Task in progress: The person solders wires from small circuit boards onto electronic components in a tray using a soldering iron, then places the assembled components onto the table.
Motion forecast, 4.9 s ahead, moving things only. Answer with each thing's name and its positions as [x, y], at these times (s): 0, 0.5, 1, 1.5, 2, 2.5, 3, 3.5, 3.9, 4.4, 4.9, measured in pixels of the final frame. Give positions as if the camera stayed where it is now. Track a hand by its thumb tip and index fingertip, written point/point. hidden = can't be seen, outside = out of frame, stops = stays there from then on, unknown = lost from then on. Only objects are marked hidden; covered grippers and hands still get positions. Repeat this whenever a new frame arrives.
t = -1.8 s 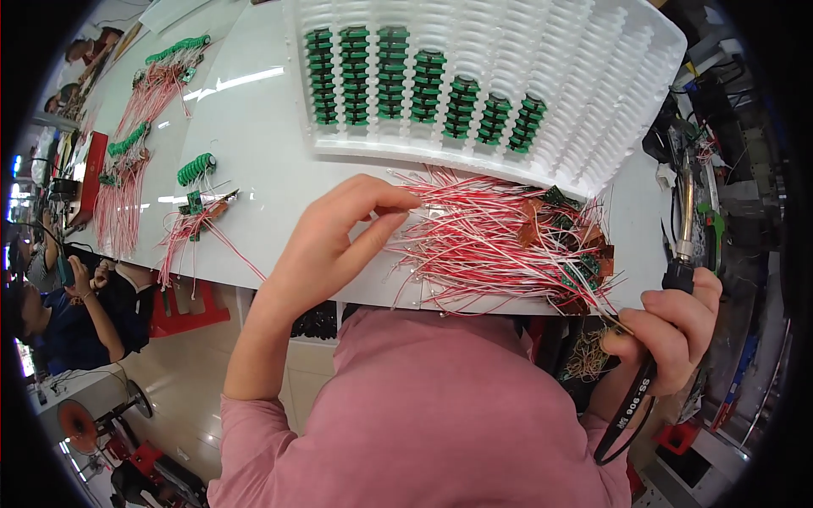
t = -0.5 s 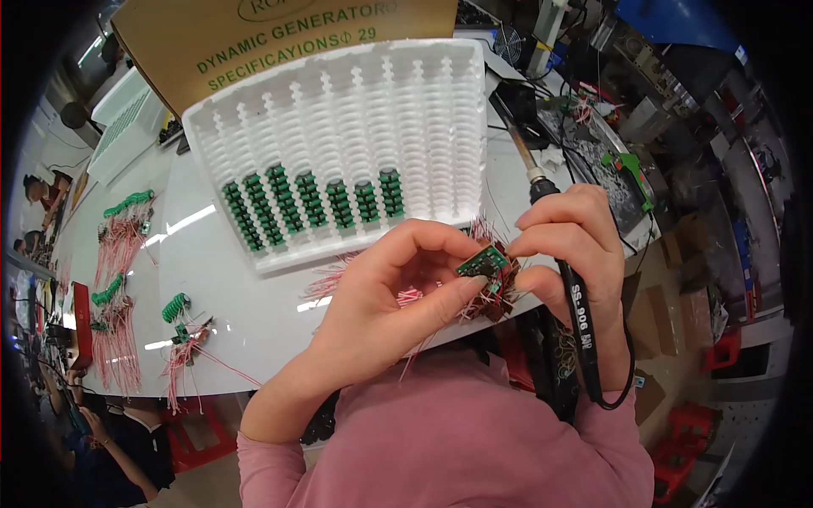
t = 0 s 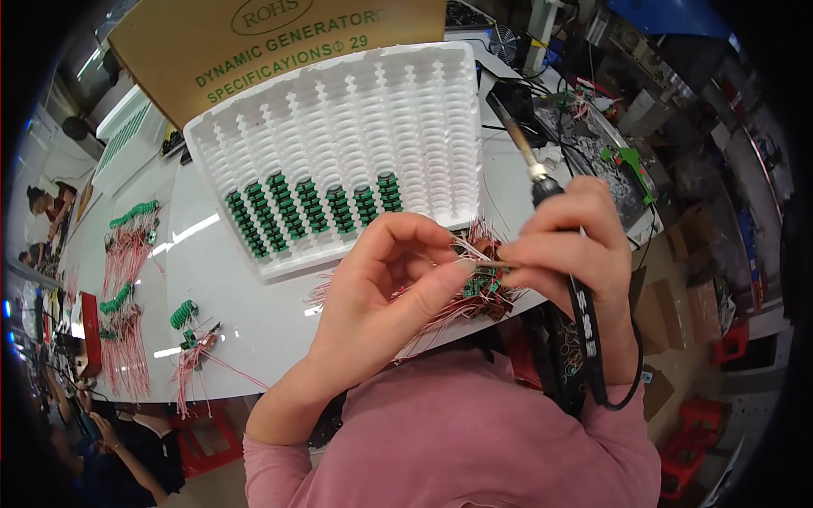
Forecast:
black soldering iron: [549, 194] [509, 241] [494, 199] [469, 205] [469, 211] [445, 145] [423, 107] [401, 108] [378, 114] [374, 121] [375, 122]
small circuit board with red and white wires: [493, 264] [456, 305] [459, 309] [463, 314] [466, 319] [371, 293] [390, 187] [390, 178] [388, 175] stops
left hand: [457, 266]/[451, 239] [447, 269]/[451, 260] [449, 285]/[450, 272] [440, 281]/[447, 266] [445, 296]/[455, 279] [361, 255]/[365, 247] [364, 173]/[374, 172] [363, 164]/[373, 167] stops
right hand: [511, 282]/[517, 250] [470, 307]/[469, 294] [470, 273]/[475, 243] [453, 277]/[454, 254] [445, 294]/[445, 262] [439, 213]/[452, 176] [449, 83]/[451, 96] [425, 82]/[424, 92] [394, 90]/[403, 100] [386, 95]/[398, 106] [387, 98]/[399, 107]

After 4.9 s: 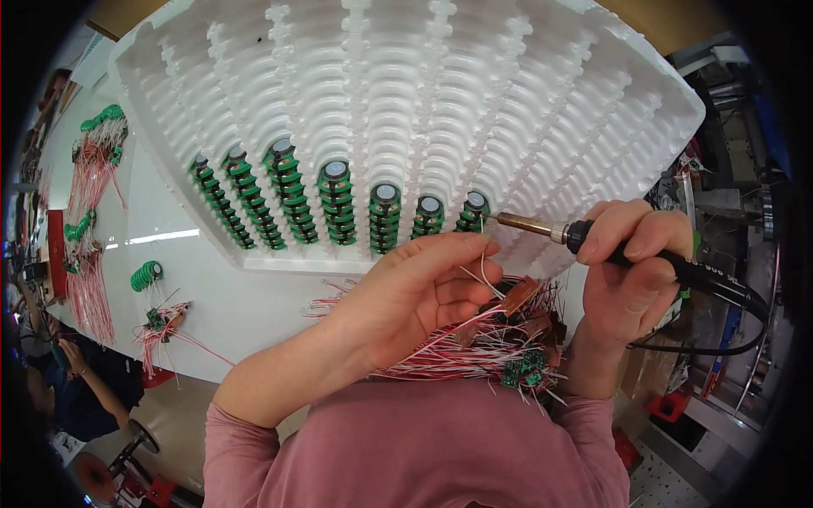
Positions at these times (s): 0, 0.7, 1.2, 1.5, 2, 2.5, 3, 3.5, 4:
black soldering iron: [581, 236] [566, 245] [569, 247] [568, 249] [565, 252] [571, 251] [568, 256] [619, 264] [634, 315]
small circuit board with red and white wires: [520, 295] [517, 294] [516, 294] [515, 295] [516, 294] [515, 294] [513, 298] [524, 302] [527, 312]
right hand: [669, 285]/[635, 234] [640, 315]/[622, 262] [643, 319]/[626, 265] [642, 320]/[624, 266] [637, 330]/[620, 272] [643, 332]/[628, 271] [642, 340]/[626, 276] [685, 304]/[652, 294] [697, 325]/[662, 314]

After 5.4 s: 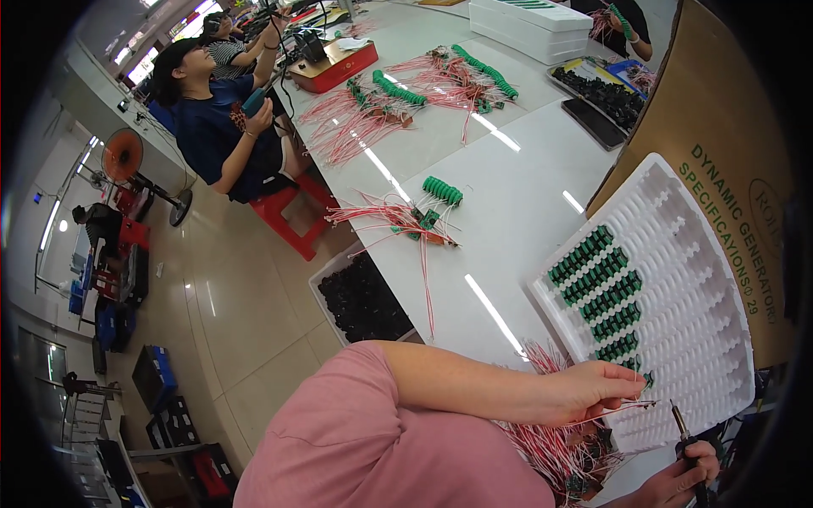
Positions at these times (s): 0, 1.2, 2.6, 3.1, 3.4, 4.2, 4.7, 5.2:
black soldering iron: [687, 448] [695, 425] [689, 397] [683, 396] stops
small circuit board with red and white wires: [645, 404] [636, 402] [628, 426] stops
left hand: [639, 386]/[641, 387] [640, 380]/[640, 391] [631, 382]/[629, 398] stops
right hand: [714, 462]/[696, 457] [710, 463]/[707, 446] [709, 427]/[696, 422] [690, 420]/[692, 414] stops

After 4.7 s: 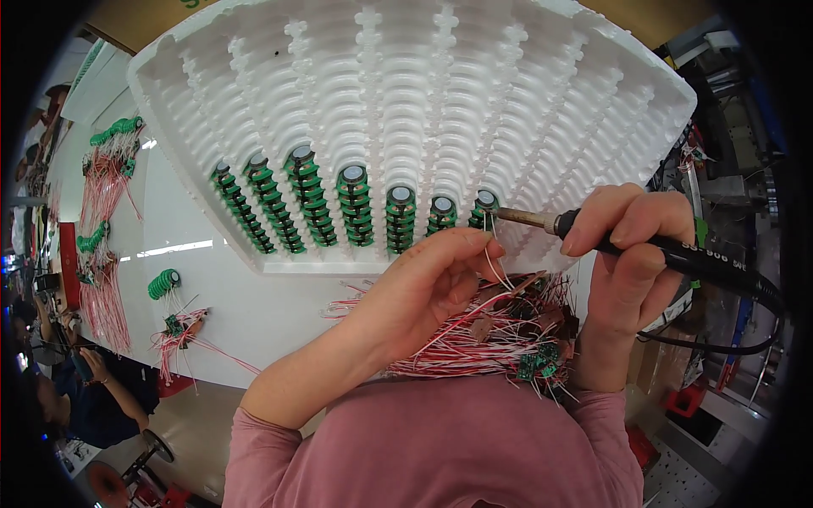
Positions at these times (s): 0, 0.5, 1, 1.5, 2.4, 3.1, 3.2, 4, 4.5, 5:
black soldering iron: [569, 225] [564, 224] [570, 225] [621, 245] [707, 337] [679, 294] [677, 292] [673, 279] [676, 373] [637, 409]
small circuit board with red and white wires: [525, 282] [525, 281] [524, 281] [531, 277] [559, 266] [499, 321] [441, 395] [257, 355] [202, 334] [202, 334]
round green speaker component: [486, 198] [486, 198] [486, 198] [486, 198] [529, 223] [516, 281] [483, 378] [203, 330] [155, 311] [155, 311]
left hand: [471, 233]/[490, 251] [471, 233]/[490, 248] [471, 234]/[490, 249] [476, 244]/[493, 251] [554, 270]/[545, 275] [514, 337]/[519, 325] [453, 424]/[473, 410] [179, 336]/[167, 332] [420, 332]/[418, 322] [502, 328]/[506, 318]
right hand: [642, 263]/[627, 224] [637, 260]/[623, 224] [649, 264]/[629, 224] [692, 295]/[671, 246] [737, 354]/[725, 326] [717, 302]/[703, 296] [716, 305]/[699, 300] [711, 276]/[699, 286] [704, 436]/[697, 392] [650, 454]/[650, 411]

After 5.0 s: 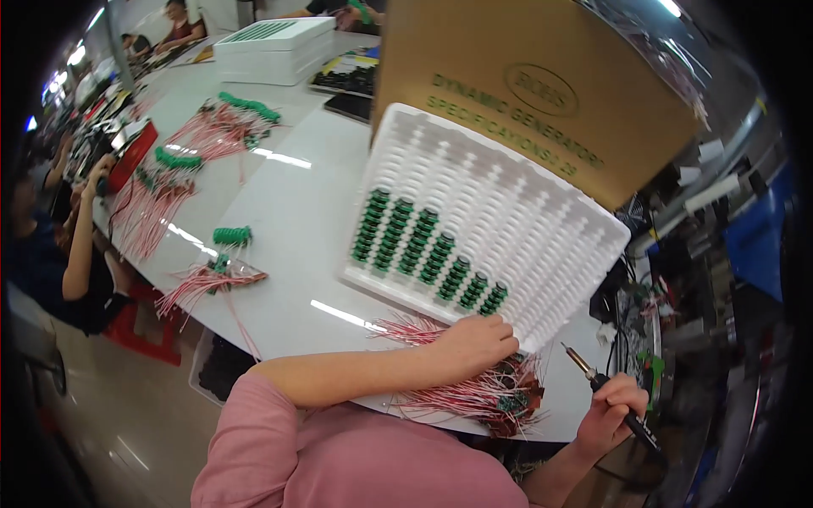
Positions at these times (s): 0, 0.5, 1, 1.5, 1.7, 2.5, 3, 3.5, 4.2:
black soldering iron: [601, 384] [605, 361] [658, 364] [630, 354] [618, 348] [581, 354] [576, 352] [597, 344] [600, 345]
small circuit board with red and white wires: hidden hidden [654, 382] [620, 375] [611, 372] [567, 385] [560, 391] [578, 370] [579, 369]
left hand: [497, 356]/[502, 347] [577, 396]/[593, 384] [571, 392]/[600, 353] [466, 342]/[474, 320] [443, 331]/[447, 317] [423, 335]/[430, 320] [419, 340]/[426, 328] [392, 339]/[415, 324] [431, 343]/[436, 329]
right hand: [622, 411]/[612, 397] [605, 403]/[607, 384] [662, 393]/[663, 383] [617, 379]/[629, 375] [603, 379]/[621, 370] [551, 392]/[574, 377] [538, 393]/[562, 377] [562, 372]/[583, 356] [571, 373]/[585, 359]

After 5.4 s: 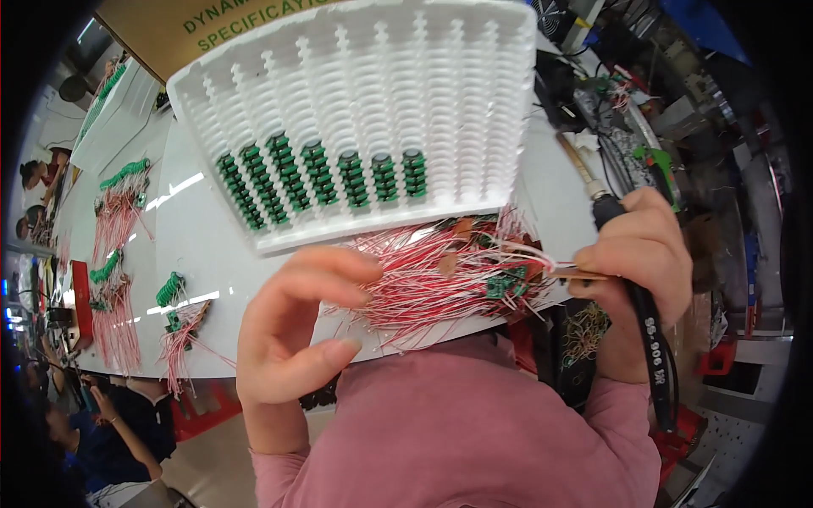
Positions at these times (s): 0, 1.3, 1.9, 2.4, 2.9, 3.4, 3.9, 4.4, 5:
black soldering iron: [610, 213] [666, 232] [615, 251] [616, 230] [572, 238] [598, 150] [495, 99] [466, 107] [463, 112]
small circuit board with red and white wires: [581, 274] [611, 196] [536, 289] [534, 310] [505, 328] [430, 273] [435, 200] [430, 203] [425, 205]
left hand: [354, 349]/[355, 299] [531, 243]/[531, 168] [508, 252]/[525, 252] [513, 302]/[521, 283] [503, 307]/[510, 292] [429, 250]/[438, 253] [416, 159]/[431, 167] [413, 161]/[429, 171] [412, 162]/[427, 173]
right hand: [563, 287]/[588, 255] [628, 217]/[634, 207] [578, 304]/[573, 287] [556, 310]/[584, 260] [537, 290]/[551, 279] [639, 203]/[636, 178] [540, 93]/[530, 95] [495, 95]/[495, 100] [489, 95]/[489, 98]

